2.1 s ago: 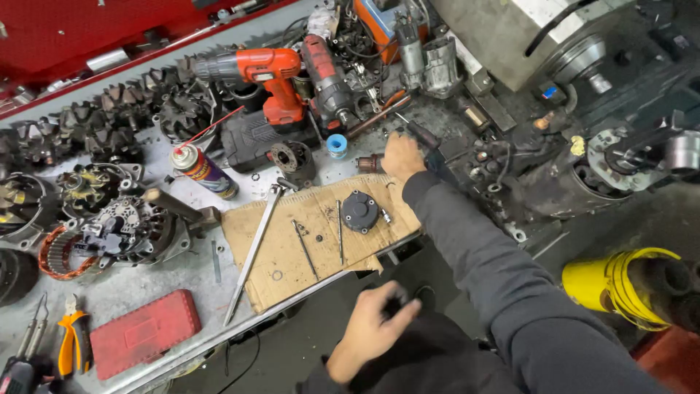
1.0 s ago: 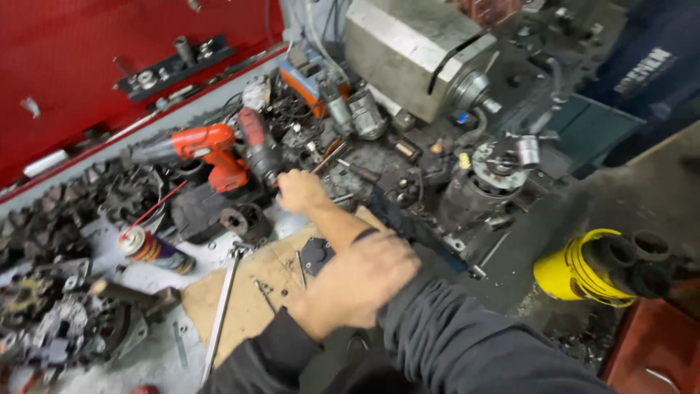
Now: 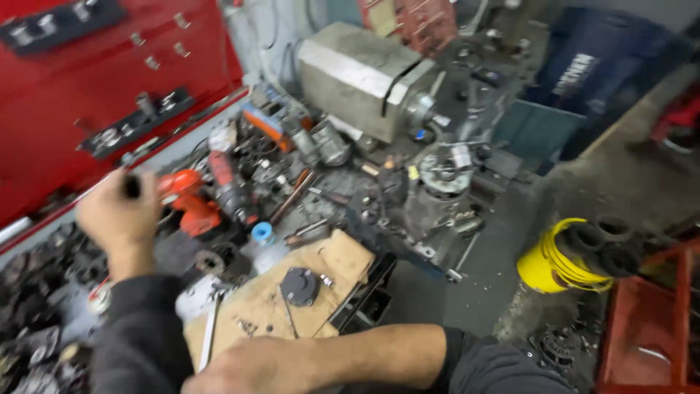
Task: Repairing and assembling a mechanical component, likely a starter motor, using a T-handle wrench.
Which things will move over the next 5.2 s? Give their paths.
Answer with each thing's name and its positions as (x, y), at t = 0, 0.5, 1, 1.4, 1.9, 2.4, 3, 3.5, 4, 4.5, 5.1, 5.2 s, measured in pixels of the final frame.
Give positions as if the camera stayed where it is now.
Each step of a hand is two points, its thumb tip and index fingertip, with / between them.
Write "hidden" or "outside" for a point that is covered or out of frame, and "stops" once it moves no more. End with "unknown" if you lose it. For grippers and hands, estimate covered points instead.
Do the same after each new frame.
steel bearing puller with T-bar screw: (453, 160) (453, 160) (453, 160) (450, 167) (453, 157) (457, 160) (466, 158) (467, 151) (472, 152) stops
left hand: (144, 173)/(132, 195) (127, 149)/(147, 151) (457, 190)/(458, 121) (471, 175)/(450, 153) (456, 178)/(449, 133) (456, 183)/(452, 138) (449, 182)/(452, 138) (446, 173)/(458, 137) (454, 172)/(456, 146) (453, 158)/(449, 136) stops
right hand: outside (326, 386)/(326, 377) (518, 107)/(499, 65) (485, 119)/(484, 80) (511, 134)/(465, 107) (497, 128)/(456, 120) (508, 124)/(469, 102) (476, 143)/(442, 87) (486, 120)/(474, 84) (493, 129)/(501, 79) (479, 117)/(480, 59) (483, 124)/(477, 91)

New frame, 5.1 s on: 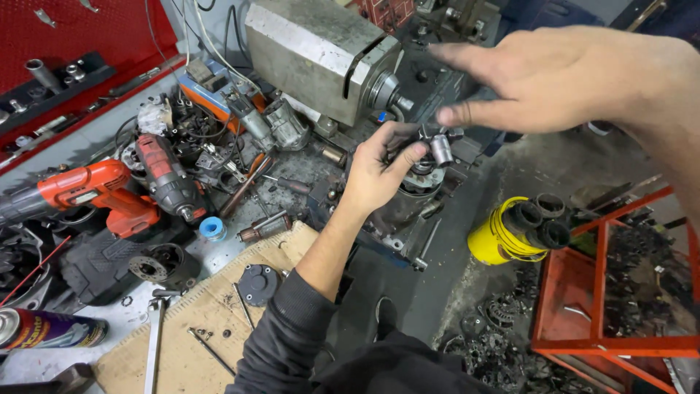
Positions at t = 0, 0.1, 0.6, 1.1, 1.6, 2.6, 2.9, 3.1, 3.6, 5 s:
right hand: (451, 115)/(450, 46) (457, 124)/(447, 82) (452, 100)/(453, 66) (462, 88)/(463, 45) (461, 89)/(471, 55) (455, 112)/(418, 90) (451, 106)/(418, 90) (453, 99)/(449, 77) (453, 111)/(447, 89) (442, 128)/(413, 109)

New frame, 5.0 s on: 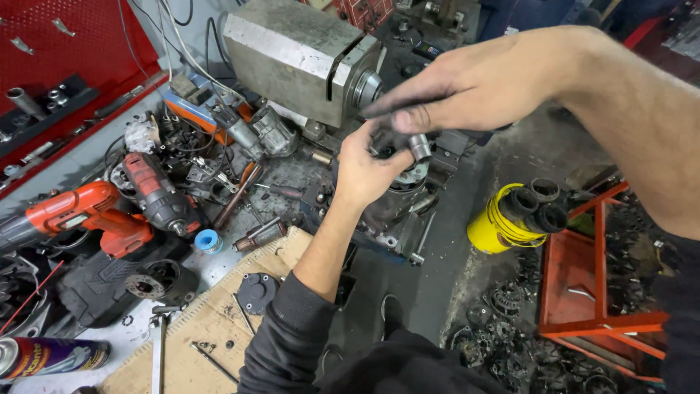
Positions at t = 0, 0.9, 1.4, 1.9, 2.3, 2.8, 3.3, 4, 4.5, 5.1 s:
left hand: (409, 155)/(395, 126) (383, 164)/(397, 122) (386, 164)/(399, 127) (394, 161)/(399, 128) (409, 156)/(395, 129) (403, 158)/(402, 132) (391, 170)/(402, 131) (416, 188)/(403, 141) (418, 180)/(395, 145) (421, 183)/(391, 147)
right hand: (408, 126)/(382, 109) (409, 120)/(379, 92) (413, 108)/(408, 93) (425, 108)/(416, 92) (453, 124)/(456, 110) (434, 145)/(404, 113) (415, 115)/(405, 101) (426, 130)/(433, 99) (436, 123)/(434, 96) (431, 133)/(477, 134)

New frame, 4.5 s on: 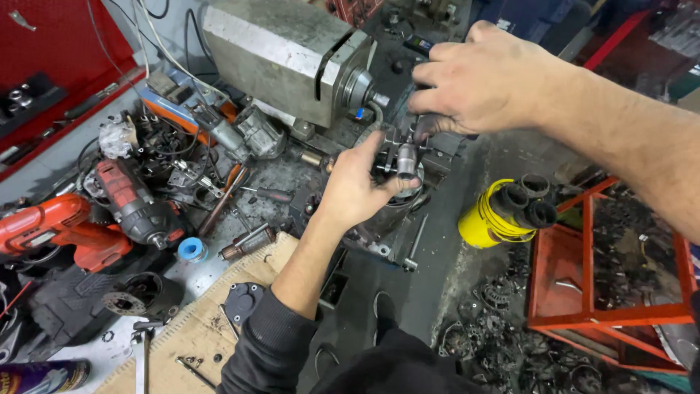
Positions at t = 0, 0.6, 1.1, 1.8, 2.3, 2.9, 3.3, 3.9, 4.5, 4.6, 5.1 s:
steel bearing puller with T-bar screw: (402, 150) (402, 154) (403, 155) (386, 170) (384, 178) hidden hidden (414, 146) (398, 150) (396, 157) (389, 140)
left hand: (414, 187)/(389, 150) (417, 189)/(385, 152) (401, 183)/(400, 143) (400, 159)/(396, 131) (393, 156)/(394, 135) (388, 166)/(395, 145) (403, 158)/(397, 152) (389, 160)/(393, 135) (401, 154)/(400, 125) (392, 156)/(395, 115) (404, 146)/(403, 124)
right hand: (432, 127)/(429, 98) (427, 138)/(475, 139) (440, 138)/(391, 120) (444, 125)/(442, 123) (417, 143)/(437, 123) (376, 156)/(404, 122) (364, 118)/(412, 120) (432, 106)/(383, 115) (413, 99)/(370, 102) (407, 105)/(375, 100) (426, 114)/(473, 104)

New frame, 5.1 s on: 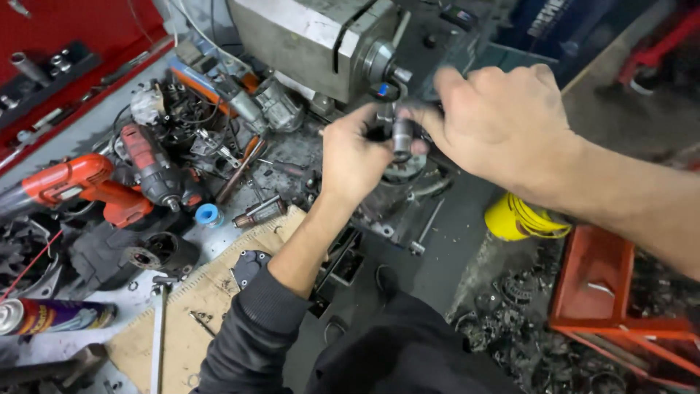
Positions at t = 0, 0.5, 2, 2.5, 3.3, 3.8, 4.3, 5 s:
steel bearing puller with T-bar screw: (399, 127) (411, 120) (408, 88) (382, 122) (392, 129) (398, 133) (398, 133) (400, 125)
T-handle socket wrench: (257, 192) (257, 192) (257, 192) (257, 192) (257, 192) (292, 227) (346, 283) (465, 164)
left hand: (393, 139)/(394, 116) (430, 152)/(406, 121) (417, 106)/(408, 90) (391, 154)/(385, 114) (229, 343)/(226, 341) (227, 374)/(225, 370) (251, 243)/(244, 230) (427, 149)/(411, 106)
right hand: (415, 107)/(468, 99) (482, 133)/(466, 113) unknown

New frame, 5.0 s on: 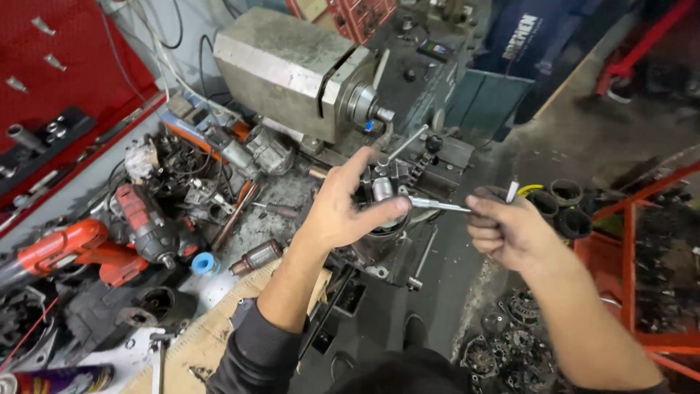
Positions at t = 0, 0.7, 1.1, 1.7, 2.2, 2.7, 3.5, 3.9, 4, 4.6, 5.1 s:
steel bearing puller with T-bar screw: (384, 178) (383, 188) (383, 187) (376, 183) (376, 188) (375, 190) (375, 199) hidden hidden hidden (391, 161)
T-handle socket wrench: (454, 207) (455, 201) (460, 201) (444, 204) (449, 205) (446, 209) (453, 211) (501, 280) (502, 276) (504, 238) (460, 195)
left hand: (409, 210)/(389, 168) (408, 227)/(388, 179) (410, 226)/(385, 180) (398, 220)/(374, 179) (396, 226)/(374, 181) (396, 227)/(374, 186) (396, 238)/(374, 175) unknown
right hand: (464, 198)/(497, 209) (475, 218)/(520, 207) (528, 219)/(485, 184) (502, 177)/(479, 191) (522, 173)/(491, 189) (496, 200)/(475, 210) (500, 214)/(472, 182) (493, 294)/(488, 280) unknown

